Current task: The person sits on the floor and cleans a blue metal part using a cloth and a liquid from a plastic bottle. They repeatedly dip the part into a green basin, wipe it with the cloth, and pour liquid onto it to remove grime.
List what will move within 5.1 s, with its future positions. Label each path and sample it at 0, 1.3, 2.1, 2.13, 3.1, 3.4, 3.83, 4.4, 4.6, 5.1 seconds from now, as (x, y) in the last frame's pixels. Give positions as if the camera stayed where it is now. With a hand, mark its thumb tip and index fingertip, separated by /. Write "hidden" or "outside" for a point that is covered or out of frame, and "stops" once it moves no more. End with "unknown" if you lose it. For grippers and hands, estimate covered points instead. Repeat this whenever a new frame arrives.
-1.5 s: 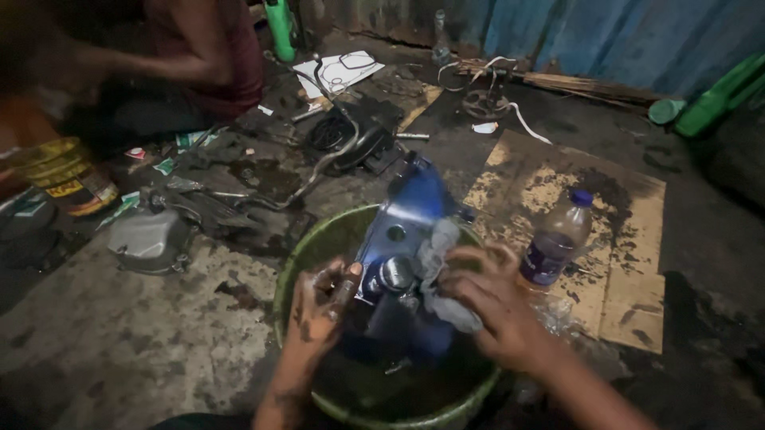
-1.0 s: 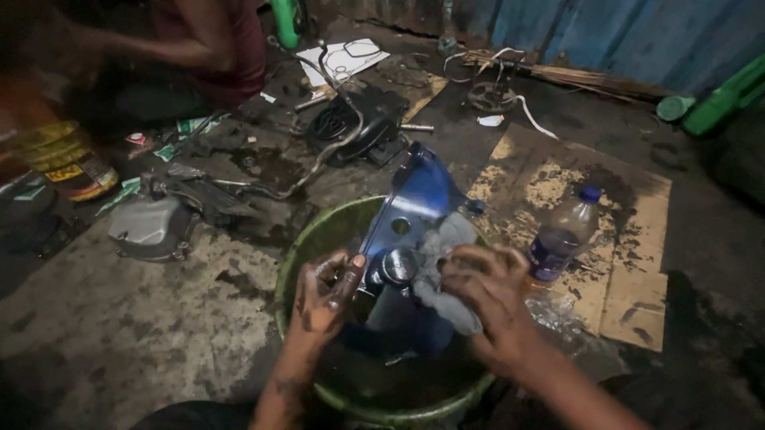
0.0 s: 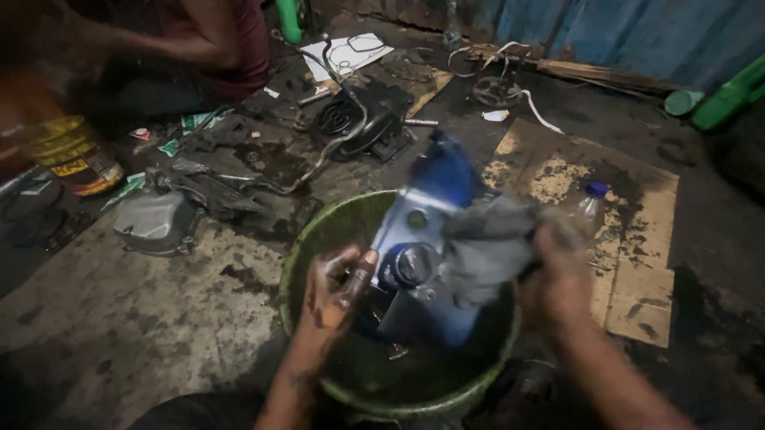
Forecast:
blue metal bracket: (418, 245) (404, 241) (391, 226) (392, 225) (432, 244) (444, 247) (448, 271) (447, 282) (451, 282) (449, 290)
grey cloth rag: (488, 245) (446, 264) (510, 249) (506, 251) (594, 204) (435, 235) (454, 250) (434, 252) (444, 243) (439, 260)
left hand: (364, 272)/(371, 259) (379, 277)/(370, 265) (364, 257)/(360, 267) (368, 260)/(362, 269) (385, 272)/(375, 289) (390, 277)/(380, 294) (390, 290)/(369, 277) (398, 304)/(357, 280) (400, 304)/(396, 284) (403, 303)/(392, 281)
right hand: (539, 231)/(523, 220) (498, 311)/(490, 269) (556, 235)/(540, 222) (561, 232)/(544, 220) (635, 184)/(616, 175) (480, 284)/(457, 249) (483, 302)/(460, 270) (454, 294)/(447, 264) (461, 286)/(452, 263) (488, 271)/(478, 249)

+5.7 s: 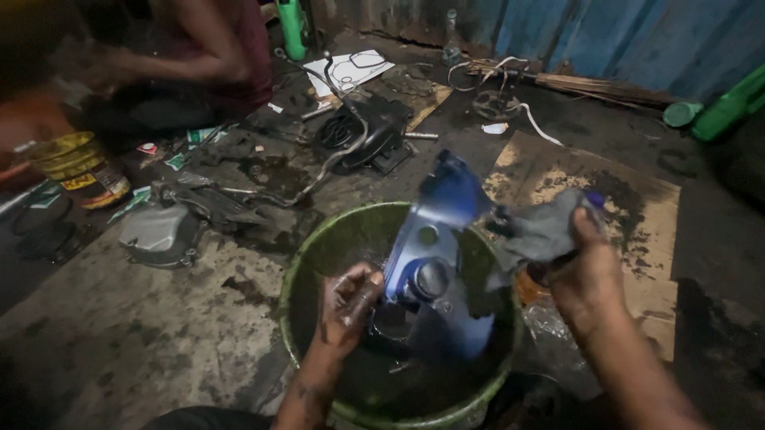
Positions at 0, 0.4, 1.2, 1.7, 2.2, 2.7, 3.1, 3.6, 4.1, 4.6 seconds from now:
blue metal bracket: (433, 260) (398, 241) (377, 233) (340, 222) (359, 223) (351, 245) (368, 261) (319, 245) (369, 254) (402, 304)
grey cloth rag: (538, 233) (472, 233) (511, 246) (424, 261) (417, 282) (442, 279) (424, 255) (445, 343) (384, 292) (410, 255)
left hand: (380, 280)/(378, 293) (359, 261)/(358, 279) (343, 262)/(344, 262) (331, 267)/(332, 257) (354, 277)/(351, 267) (310, 265)/(334, 267) (331, 259)/(353, 264) (277, 252)/(300, 255) (331, 262)/(356, 265) (352, 279)/(368, 285)
right hand: (582, 215)/(568, 206) (495, 272)/(480, 241) (535, 246)/(521, 236) (441, 330)/(429, 291) (426, 344)/(407, 309) (463, 318)/(451, 286) (445, 300)/(439, 249) (482, 307)/(465, 286) (425, 320)/(397, 265) (425, 284)/(426, 249)

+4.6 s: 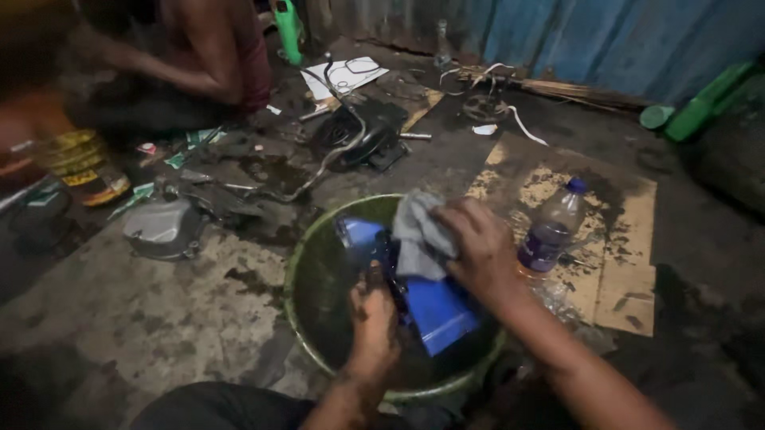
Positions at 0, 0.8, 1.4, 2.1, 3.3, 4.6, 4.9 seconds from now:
blue metal bracket: (412, 287) (354, 237) (375, 238) (405, 246) (574, 168) (423, 315) (437, 306)
grey cloth rag: (421, 235) (419, 322) (399, 278) (484, 221) (642, 192) (502, 284) (448, 271)
left hand: (367, 263)/(381, 270) (308, 251)/(330, 243) (344, 261)/(359, 253) (414, 264)/(424, 265) (325, 237)/(410, 217) (382, 285)/(390, 262) (371, 276)/(365, 252)
right hand: (434, 263)/(435, 229) (452, 318)/(440, 293) (422, 307)/(400, 282) (486, 241)/(479, 220) (636, 197)/(621, 189) (453, 306)/(454, 256) (507, 321)/(471, 296)

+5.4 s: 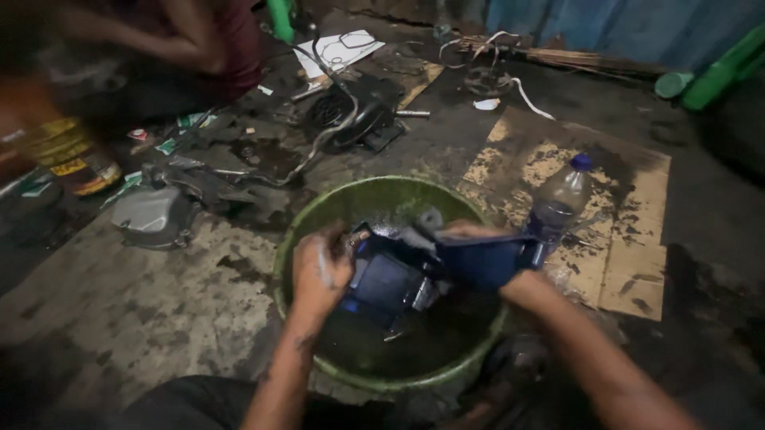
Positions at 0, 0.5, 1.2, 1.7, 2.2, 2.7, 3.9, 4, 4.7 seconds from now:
blue metal bracket: (424, 269) (407, 250) (405, 246) (405, 247) (414, 249) (411, 232) (404, 232) stops
grey cloth rag: (421, 227) (530, 215) (452, 184) (597, 204) (462, 199) (543, 220) (586, 183) (575, 160) (602, 164)
left hand: (350, 249)/(346, 224) (342, 260)/(332, 254) (346, 264)/(345, 253) (343, 268)/(330, 254) (358, 266)/(352, 262) (356, 265)/(351, 258) (350, 267)/(344, 265) (353, 272)/(351, 267) (347, 267)/(339, 263)
right hand: (454, 254)/(442, 240) (540, 193)/(551, 175) (477, 236)/(442, 228) (636, 183)/(641, 172) (467, 254)/(452, 225) (584, 204)/(574, 185) (633, 180)/(643, 159) (554, 223)/(571, 180) (574, 200)/(584, 174)

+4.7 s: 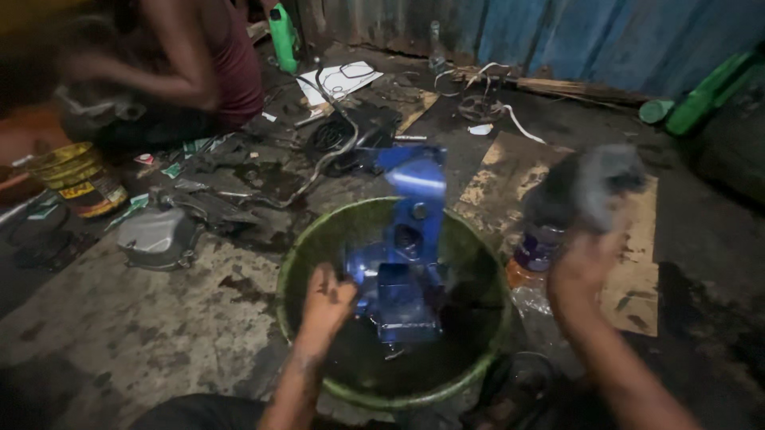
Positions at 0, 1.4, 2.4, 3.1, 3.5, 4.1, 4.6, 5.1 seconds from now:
blue metal bracket: (404, 248) (428, 231) (440, 212) (441, 199) (438, 208) (456, 209) (420, 212) (412, 212)
grey cloth rag: (588, 185) (454, 244) (420, 271) (458, 257) (404, 264) (424, 239) (395, 275) (452, 214)
left hand: (350, 285)/(342, 282) (376, 298)/(368, 278) (379, 261)/(377, 247) (385, 265)/(379, 247) (375, 259)/(379, 260) (383, 262)/(387, 265) (363, 280)/(363, 265) (364, 252)/(376, 252)
right hand: (565, 218)/(573, 194) (445, 279)/(449, 242) (449, 297)/(433, 251) (480, 251)/(489, 225) (409, 319)/(391, 275) (437, 271)/(435, 238) (424, 311)/(390, 290) (483, 254)/(475, 224)

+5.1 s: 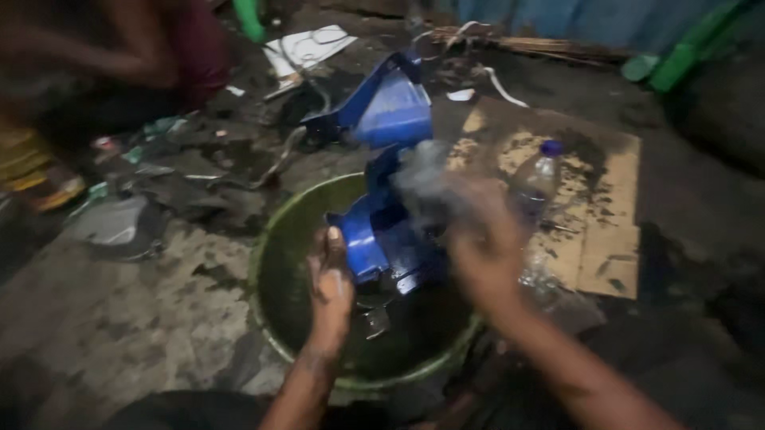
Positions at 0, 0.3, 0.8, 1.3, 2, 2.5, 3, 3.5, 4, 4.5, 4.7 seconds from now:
blue metal bracket: (388, 185) (403, 179) (416, 193) (407, 196) (226, 169) (376, 178) (375, 176) (323, 169) (394, 175) (349, 180) (366, 180)
grey cloth rag: (428, 185) (381, 240) (423, 228) (411, 229) (405, 279) (383, 228) (389, 250) (409, 270) (387, 230) (391, 251) (391, 247)
left hand: (338, 230)/(352, 229) (338, 235)/(346, 232) (353, 239)/(347, 227) (355, 234)/(355, 243) (256, 231)/(235, 220) (340, 258)/(318, 226) (350, 272)/(333, 235) (315, 253)/(292, 227) (362, 264)/(337, 242) (330, 257)/(307, 236) (331, 251)/(326, 244)
right hand: (462, 227)/(453, 194) (401, 285)/(367, 262) (456, 220)/(454, 206) (419, 259)/(402, 237) (434, 252)/(435, 242) (388, 256)/(398, 222) (391, 278)/(388, 236) (436, 240)/(447, 219) (402, 252)/(385, 226) (416, 275)/(393, 244) (411, 280)/(393, 243)

